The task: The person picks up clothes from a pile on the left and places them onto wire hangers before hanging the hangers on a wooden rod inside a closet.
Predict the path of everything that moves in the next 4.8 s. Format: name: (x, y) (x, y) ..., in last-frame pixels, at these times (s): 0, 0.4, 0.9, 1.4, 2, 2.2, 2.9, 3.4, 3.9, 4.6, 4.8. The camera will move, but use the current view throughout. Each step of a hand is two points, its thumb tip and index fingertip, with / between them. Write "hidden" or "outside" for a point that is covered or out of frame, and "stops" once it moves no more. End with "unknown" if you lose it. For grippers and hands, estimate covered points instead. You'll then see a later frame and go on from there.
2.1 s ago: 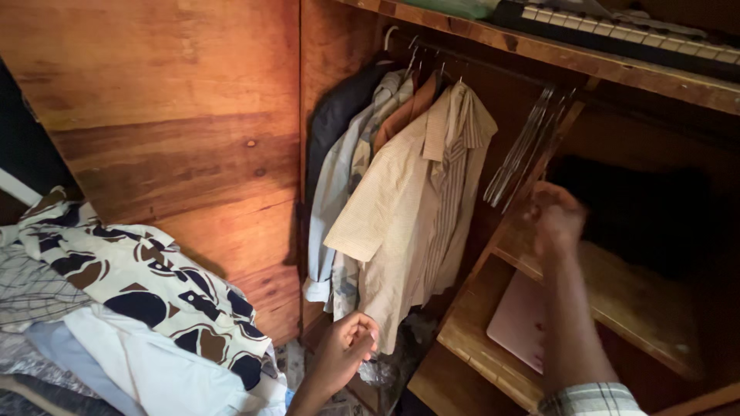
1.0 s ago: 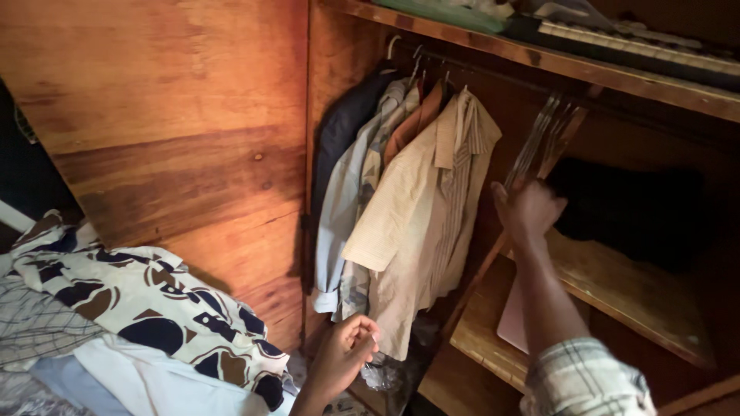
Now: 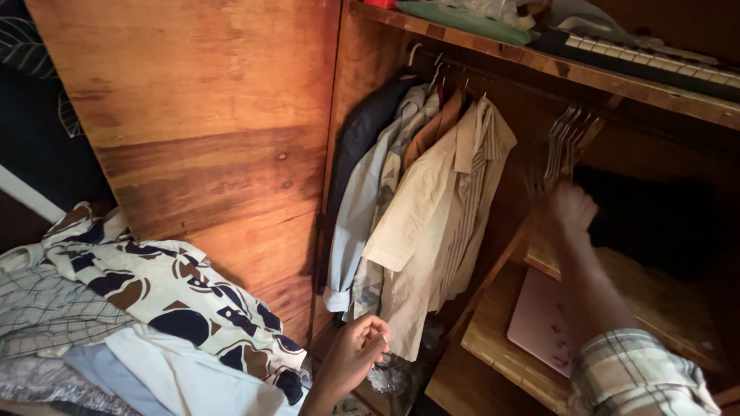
white wire hanger: hidden hidden hidden (524, 164) (539, 159) (527, 148) (479, 169) (443, 248) (405, 340) (376, 343) (367, 354)
cream shirt with navy and brown pattern: (179, 300) (179, 300) (179, 300) (179, 300) (179, 300) (179, 300) (179, 300) (179, 300) (179, 300) (179, 300) (178, 280)
bunch of wire hangers: (557, 153) (550, 154) (555, 154) (548, 154) (560, 155) (559, 155) (558, 160) (546, 175) stops
left hand: (390, 334)/(389, 336) (391, 336)/(390, 340) (434, 303)/(427, 315) (523, 191)/(517, 193) (525, 185)/(524, 189) (508, 169)/(514, 173) (458, 192)/(462, 211) (413, 316)/(412, 337) outside (271, 332)/(275, 328) (218, 280)/(214, 266)
right hand: (541, 197)/(551, 207) (542, 191)/(550, 197) (541, 185)/(546, 180) (535, 189)/(523, 183) (538, 190)/(528, 189) (543, 191)/(535, 190) (557, 203)/(562, 192) (455, 238)/(472, 232) (425, 316)/(421, 318) (397, 327)/(389, 321) (387, 329)/(375, 323)

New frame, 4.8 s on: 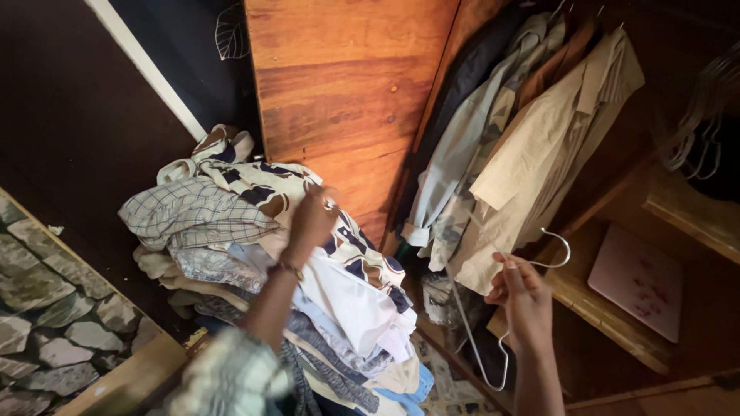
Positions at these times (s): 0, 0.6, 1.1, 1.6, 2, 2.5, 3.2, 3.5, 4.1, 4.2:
white wire hanger: (486, 283) (490, 267) (468, 262) (462, 263) (454, 264) (463, 272) (543, 316) (573, 339) (610, 318) (605, 319)
cream shirt with navy and brown pattern: (295, 202) (314, 215) (288, 216) (296, 258) (298, 263) (300, 260) (411, 231) (499, 245) (576, 331) (576, 348)
left hand: (336, 204)/(333, 192) (299, 181)/(295, 179) (393, 269)/(396, 265) (325, 237)/(323, 225) (198, 249)/(187, 224) (203, 209)/(207, 210) (490, 143)/(482, 135) (603, 161)/(596, 152) (669, 254)/(635, 255) (682, 271)/(644, 271)
right hand: (510, 262)/(494, 257) (517, 261)/(499, 257) (496, 253)/(481, 248) (489, 254)/(476, 250) (482, 253)/(468, 251) (495, 264)/(480, 263) (583, 319)/(565, 317) (628, 339)/(611, 343) (659, 320)/(642, 311) (664, 325)/(653, 309)

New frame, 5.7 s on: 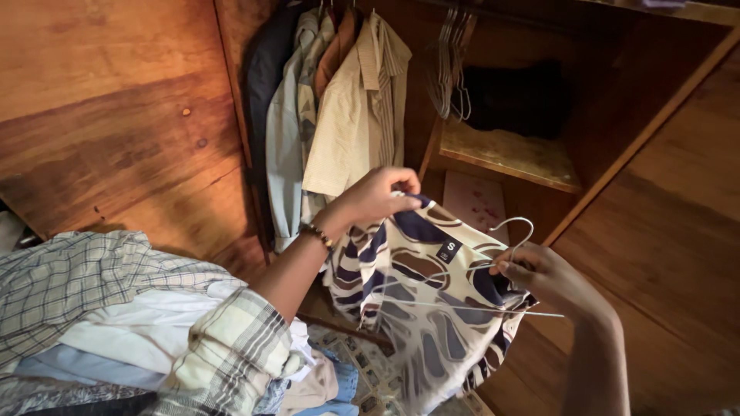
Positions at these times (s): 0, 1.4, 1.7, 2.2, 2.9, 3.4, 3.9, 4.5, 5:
white wire hanger: (474, 285) (438, 283) (475, 288) (477, 276) (449, 268) (421, 252) (396, 245) (406, 211) (433, 220)
cream shirt with navy and brown pattern: (428, 295) (413, 314) (418, 314) (409, 320) (402, 312) (386, 302) (374, 305) (399, 290) (403, 293)
left hand: (418, 206)/(409, 199) (387, 203)/(390, 202) (400, 208)/(400, 202) (412, 270)/(388, 271) (445, 252)/(447, 239) (439, 221)/(423, 226) (417, 210)/(426, 213) (428, 194)/(414, 199) (443, 218)/(414, 212)
right hand: (499, 262)/(497, 268) (465, 258)/(466, 254) (470, 258)/(466, 264) (472, 249)/(467, 242) (469, 247)/(452, 252) (452, 273)/(448, 261) (458, 273)/(449, 288) (460, 256)/(465, 256) (479, 198)/(471, 180)

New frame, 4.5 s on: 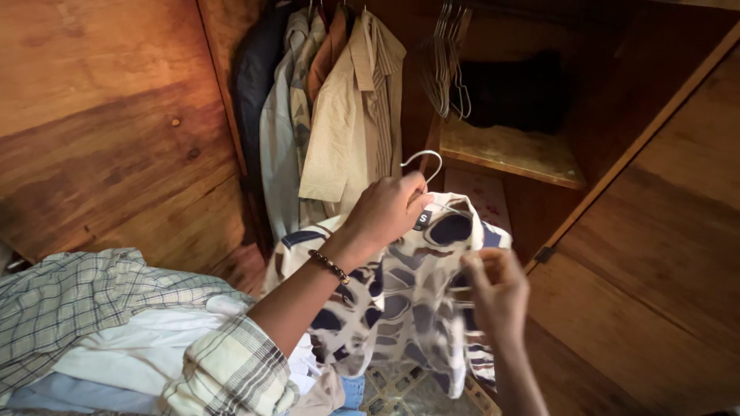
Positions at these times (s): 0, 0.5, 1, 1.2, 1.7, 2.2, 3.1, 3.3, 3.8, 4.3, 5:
white wire hanger: (410, 214) (438, 222) (492, 237) (510, 243) (522, 261) (489, 261) (484, 262) (484, 267) (469, 279) (444, 260) (293, 244)
cream shirt with navy and brown pattern: (405, 295) (410, 298) (430, 305) (449, 307) (470, 313) (450, 319) (450, 332) (458, 330) (431, 325) (402, 305) (277, 308)
off-white checked shirt: (92, 300) (92, 300) (92, 300) (92, 300) (92, 300) (92, 300) (92, 300) (92, 300) (92, 300) (92, 300) outside
left hand: (432, 195)/(418, 201) (448, 220)/(419, 215) (393, 221)/(392, 223) (383, 235)/(379, 231) (384, 243)/(366, 234) (485, 254)/(477, 245) (479, 251)/(465, 244) (450, 256)/(442, 245) (327, 310)/(324, 312) (202, 329)/(199, 328) outside
right hand: (466, 258)/(471, 258) (485, 199)/(477, 180) (518, 186)/(511, 193) (559, 181)/(550, 189) (568, 197)/(561, 203) (503, 207)/(501, 213) (489, 252)/(489, 252) (495, 255)/(494, 247) (481, 267)/(482, 260) (456, 249)/(460, 247) (297, 226)/(299, 223)

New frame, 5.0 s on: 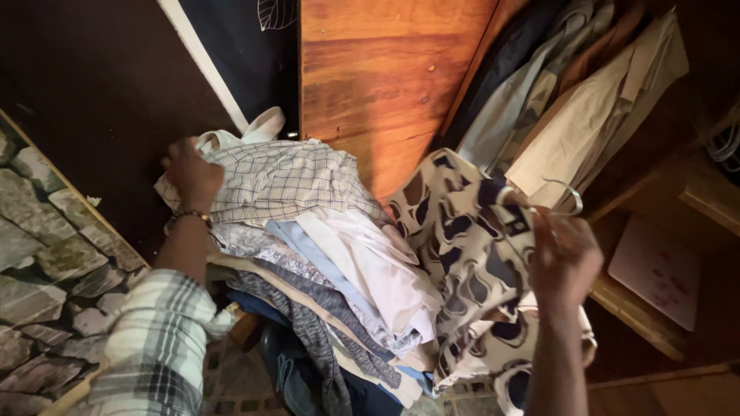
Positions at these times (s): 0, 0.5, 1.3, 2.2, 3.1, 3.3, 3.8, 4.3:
white wire hanger: (526, 225) (492, 213) (516, 223) (562, 256) outside outside outside outside
cream shirt with navy and brown pattern: (480, 272) (463, 261) (481, 272) (508, 296) (675, 405) outside outside outside
off-white checked shirt: (277, 183) (276, 177) (327, 210) (369, 211) (638, 217) (630, 234) (696, 279) outside
left hand: (212, 169)/(198, 144) (222, 143)/(220, 138) (348, 217)/(345, 220) (378, 250)/(382, 245) (728, 94)/(704, 83) (699, 113)/(674, 106) outside/(726, 198) outside
right hand: (542, 211)/(543, 209) (498, 204)/(504, 197) (524, 215)/(530, 204) (573, 249)/(577, 240) outside outside outside outside

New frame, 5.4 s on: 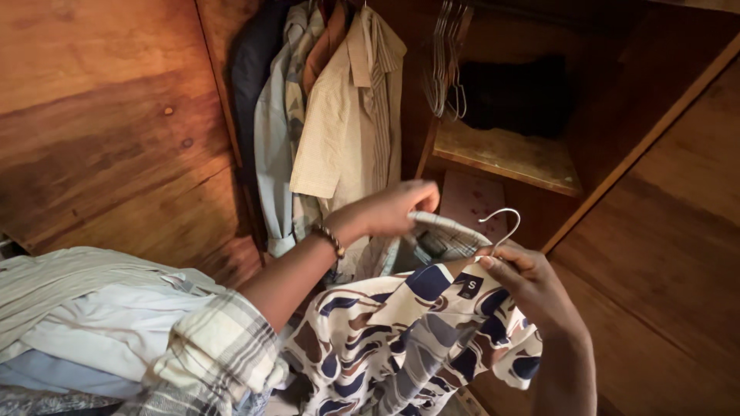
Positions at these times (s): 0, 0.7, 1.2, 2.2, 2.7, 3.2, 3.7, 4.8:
white wire hanger: (480, 272) (522, 273) (543, 266) (505, 254) (521, 251) (516, 249) (498, 259) (461, 269)
cream shirt with navy and brown pattern: (422, 341) (466, 338) (491, 337) (457, 338) (469, 324) (479, 328) (466, 340) (434, 344)
off-white checked shirt: (422, 240) (432, 232) (444, 249) (435, 246) (388, 253) (396, 247) (378, 281) (346, 291)
left hand: (423, 222)/(423, 210) (388, 202)/(384, 195) (423, 290)/(427, 247) (420, 256)/(413, 243) (384, 213)/(388, 217) (429, 282)/(414, 271) (445, 239)/(437, 244) (452, 265)/(453, 264)
right hand: (486, 261)/(474, 269) (530, 262)/(526, 257) (552, 257)/(555, 251) (509, 247)/(510, 244) (526, 240)/(530, 235) (521, 238)/(522, 235) (501, 253)/(497, 245) (489, 273)/(488, 264)

